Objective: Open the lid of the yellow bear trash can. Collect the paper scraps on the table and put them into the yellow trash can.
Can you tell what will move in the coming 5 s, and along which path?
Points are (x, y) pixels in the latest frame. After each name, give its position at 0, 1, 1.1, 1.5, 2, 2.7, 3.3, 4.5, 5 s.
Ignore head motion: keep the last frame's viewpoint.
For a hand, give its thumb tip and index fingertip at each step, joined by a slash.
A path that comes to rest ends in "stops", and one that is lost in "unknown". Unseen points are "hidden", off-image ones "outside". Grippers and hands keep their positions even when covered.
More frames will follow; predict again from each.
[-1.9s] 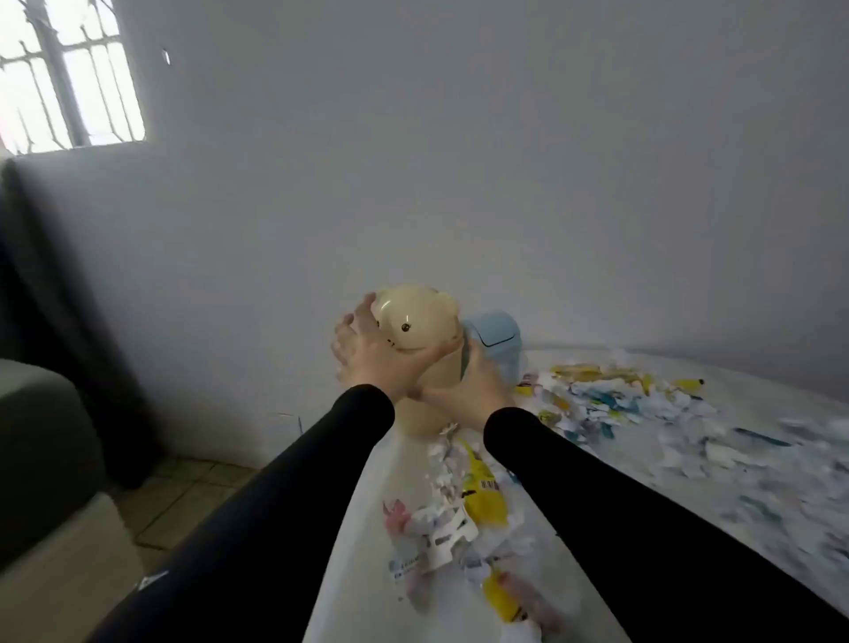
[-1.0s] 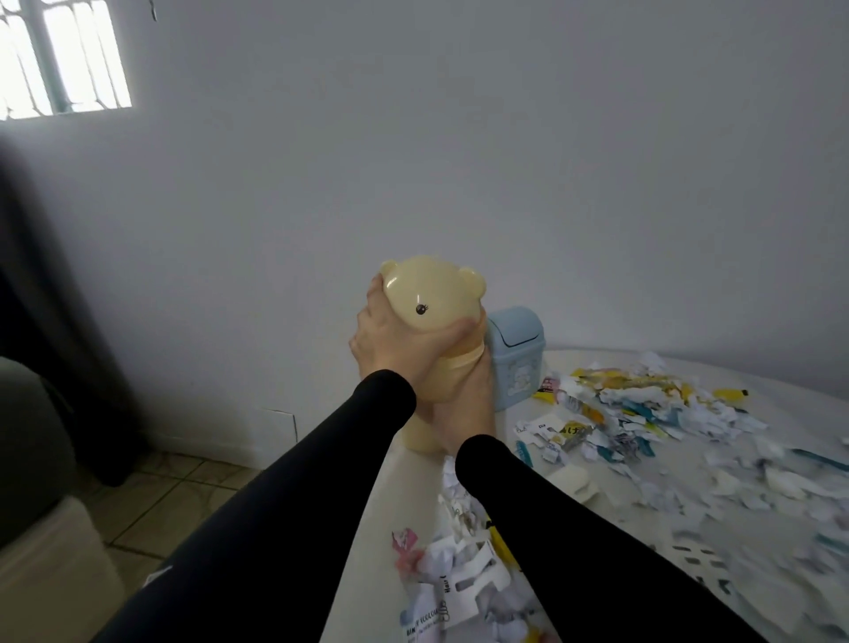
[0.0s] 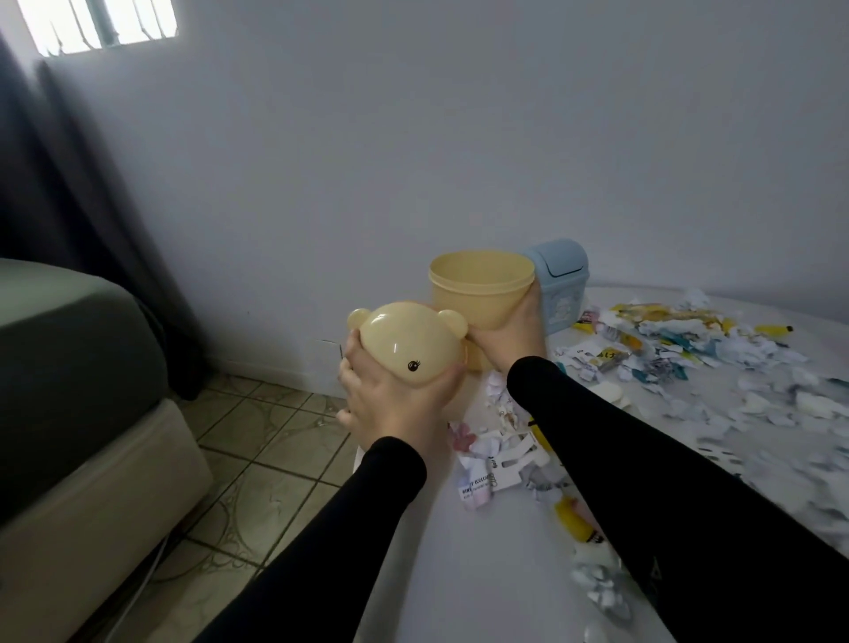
yellow bear-head lid: (407, 346) (426, 385) stops
bunch of white, teal and red paper scraps: hidden hidden hidden hidden outside (837, 613) outside (843, 596) (797, 532)
bunch of white and yellow paper scraps: (511, 453) (551, 442) (568, 442) (576, 456) (579, 467) (591, 463) (581, 455) stops
left hand: (465, 359)/(356, 327) (538, 443)/(507, 434) (554, 438)/(516, 421) (580, 449)/(554, 416) (621, 529)/(571, 428) (685, 539)/(604, 466) outside outside outside/(829, 479)
right hand: (439, 316)/(509, 273) (531, 392)/(530, 391) (551, 388)/(546, 381) (562, 398)/(557, 391) (584, 501)/(585, 438) (715, 630)/(710, 535) outside outside outside

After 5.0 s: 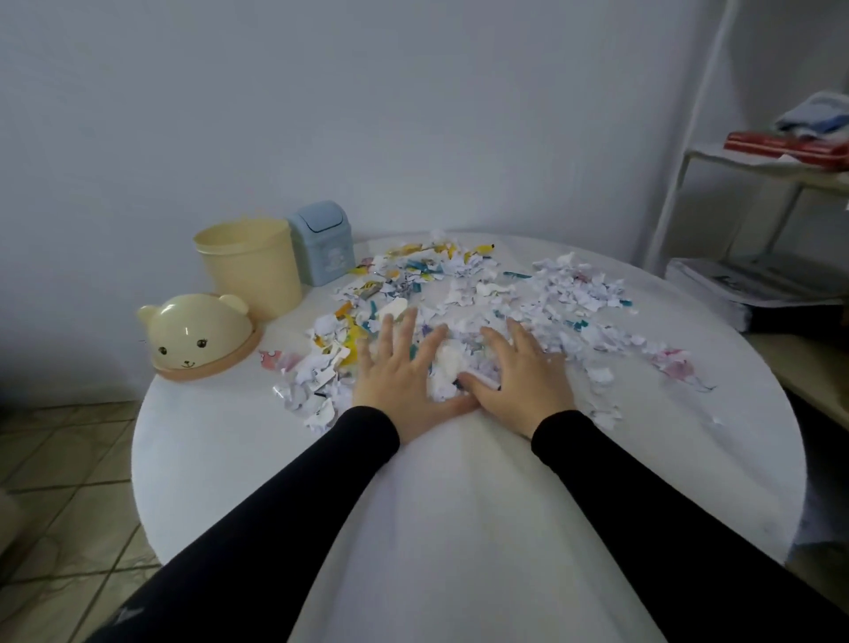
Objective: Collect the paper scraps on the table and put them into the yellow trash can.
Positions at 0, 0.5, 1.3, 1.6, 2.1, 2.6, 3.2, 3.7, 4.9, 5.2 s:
bunch of white, teal and red paper scraps: (454, 361) (453, 335) (449, 341) (426, 305) (383, 271) (319, 197) (221, 114) (230, 192) (244, 205) (251, 217)
left hand: (479, 395)/(444, 320) (456, 338)/(444, 333) (454, 337)/(441, 330) (418, 288)/(406, 303) (340, 235)/(341, 268) (283, 156)/(312, 198) (185, 61)/(211, 90) (214, 149)/(229, 175) (249, 185)/(256, 187) (248, 206)/(259, 210)
right hand: (458, 373)/(485, 325) (454, 322)/(475, 297) (465, 305)/(480, 339) (448, 271)/(471, 299) (426, 241)/(435, 260) (345, 170)/(355, 186) (247, 103)/(257, 118) (234, 180)/(239, 191) (261, 205)/(257, 218) (262, 225)/(258, 218)

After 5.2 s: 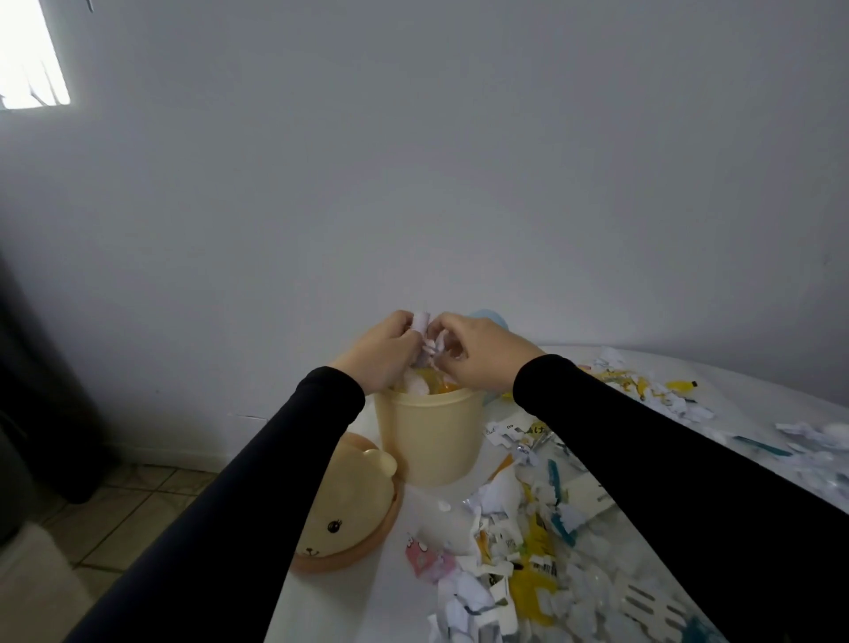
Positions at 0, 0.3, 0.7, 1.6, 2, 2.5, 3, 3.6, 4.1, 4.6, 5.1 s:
bunch of white, teal and red paper scraps: (427, 347) (436, 371) (429, 382) (429, 382) (429, 382) (429, 382) (429, 382) (429, 382) (429, 382) (429, 382) hidden
bunch of white and yellow paper scraps: (511, 567) (511, 567) (511, 567) outside outside outside (562, 635) (580, 618) (565, 511) (459, 312) (433, 338)
left hand: (422, 329)/(432, 334) (428, 356)/(431, 335) (418, 358)/(414, 354) (543, 569)/(517, 536) outside/(558, 552) outside/(516, 517) (549, 608)/(524, 547) (519, 548)/(517, 572) (489, 453)/(473, 497) (424, 306)/(428, 324) (433, 348)/(426, 349)
right hand: (432, 352)/(426, 341) (454, 339)/(444, 347) (435, 364)/(435, 374) (545, 529)/(523, 515) (587, 630)/(595, 546) (560, 568)/(565, 498) (532, 539)/(542, 519) (569, 493)/(594, 518) (577, 405)/(594, 431) (504, 267)/(514, 297) (436, 272)/(438, 298)

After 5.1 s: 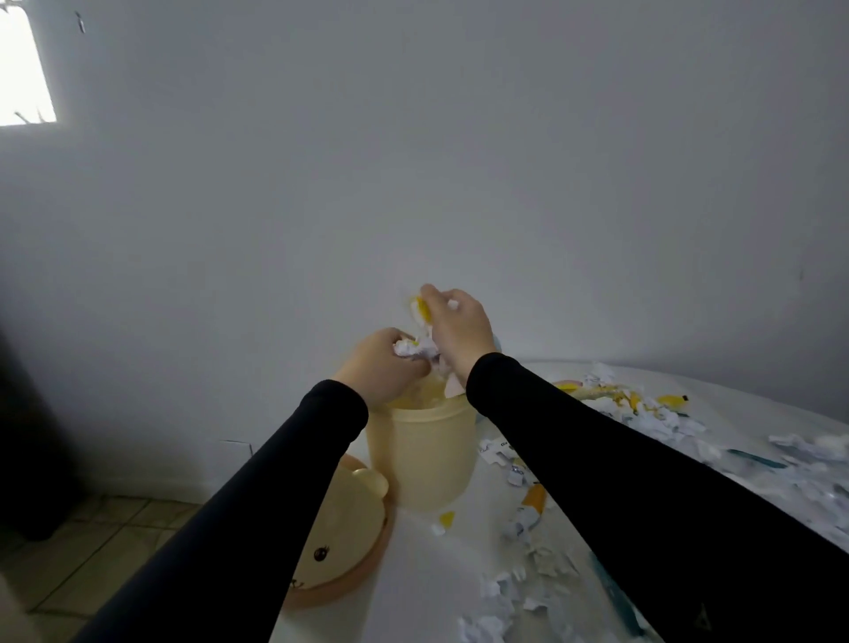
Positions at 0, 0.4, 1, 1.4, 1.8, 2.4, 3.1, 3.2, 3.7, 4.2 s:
bunch of white and yellow paper scraps: (427, 345) (409, 359) (430, 382) (448, 396) (459, 404) stops
small crumpled printed wrapper: hidden hidden hidden hidden (561, 471) (541, 415) (447, 387) stops
left hand: (425, 362)/(417, 363) (419, 380)/(411, 331) (433, 377)/(415, 338) (403, 371)/(397, 373) (417, 381)/(401, 386) (462, 394)/(419, 397) (454, 413)/(418, 370) (457, 440)/(451, 434) (477, 543)/(474, 567) (453, 400)/(368, 354)
right hand: (428, 284)/(429, 311) (416, 334)/(416, 346) (401, 315)/(406, 319) (457, 367)/(476, 371) (503, 380)/(506, 387) (537, 420)/(543, 437) (493, 374)/(484, 362) (508, 430)/(504, 414) (508, 497)/(507, 483) (469, 348)/(477, 366)

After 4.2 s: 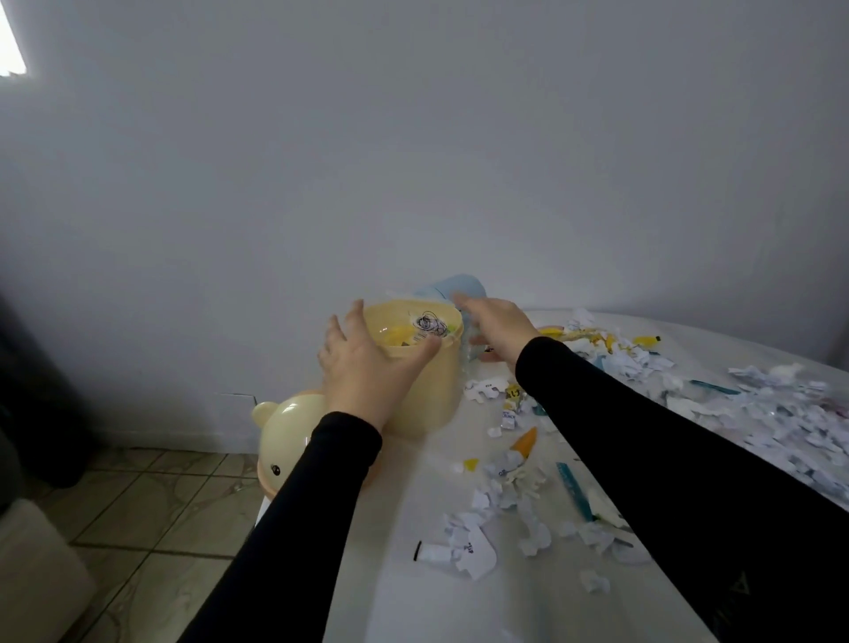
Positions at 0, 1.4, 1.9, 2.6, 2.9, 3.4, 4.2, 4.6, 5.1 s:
bunch of white and pink paper scraps: (531, 510) (531, 510) (531, 510) (541, 539) (602, 561) (733, 552) (824, 544) (807, 520) (813, 526)
left hand: (436, 336)/(358, 299) (445, 345)/(365, 310) (444, 346)/(364, 312) (523, 543)/(500, 518) (608, 630)/(502, 524) (706, 567)/(629, 473) outside/(779, 502) (750, 544)/(651, 462) outside/(709, 467)
right hand: (452, 290)/(461, 309) (442, 326)/(442, 331) (435, 324)/(435, 331) (516, 494)/(508, 476) (629, 561)/(624, 500) (778, 580)/(833, 513) outside outside outside

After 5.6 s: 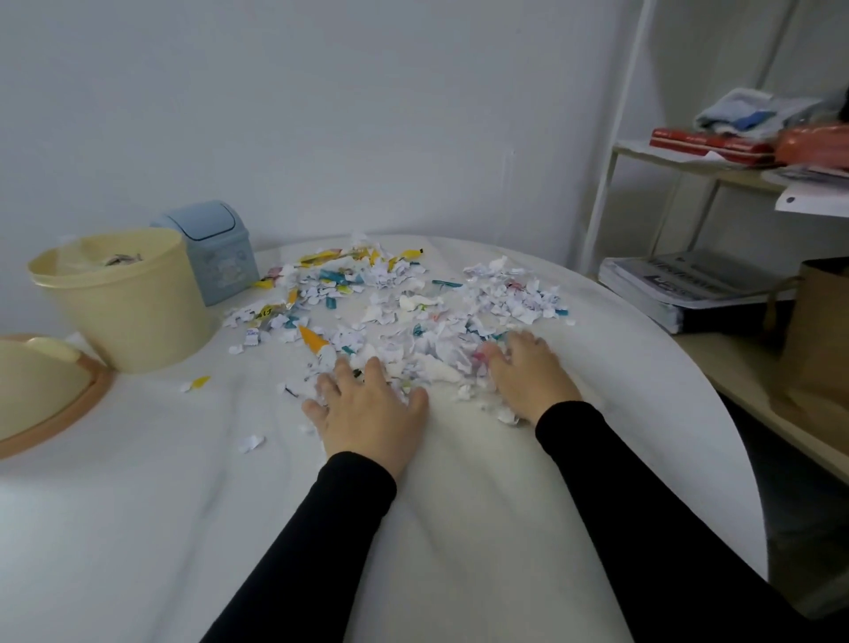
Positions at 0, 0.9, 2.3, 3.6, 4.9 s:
bunch of white and pink paper scraps: (424, 355) (384, 359) (237, 260) (104, 236) (111, 262)
left hand: (416, 382)/(371, 352) (399, 382)/(374, 327) (205, 248)/(217, 266) (87, 219)/(92, 225) (55, 182)/(78, 189)
right hand: (489, 344)/(503, 350) (384, 352)/(404, 314) (281, 233)/(304, 244) (108, 218)/(128, 239) (85, 187)/(75, 198)

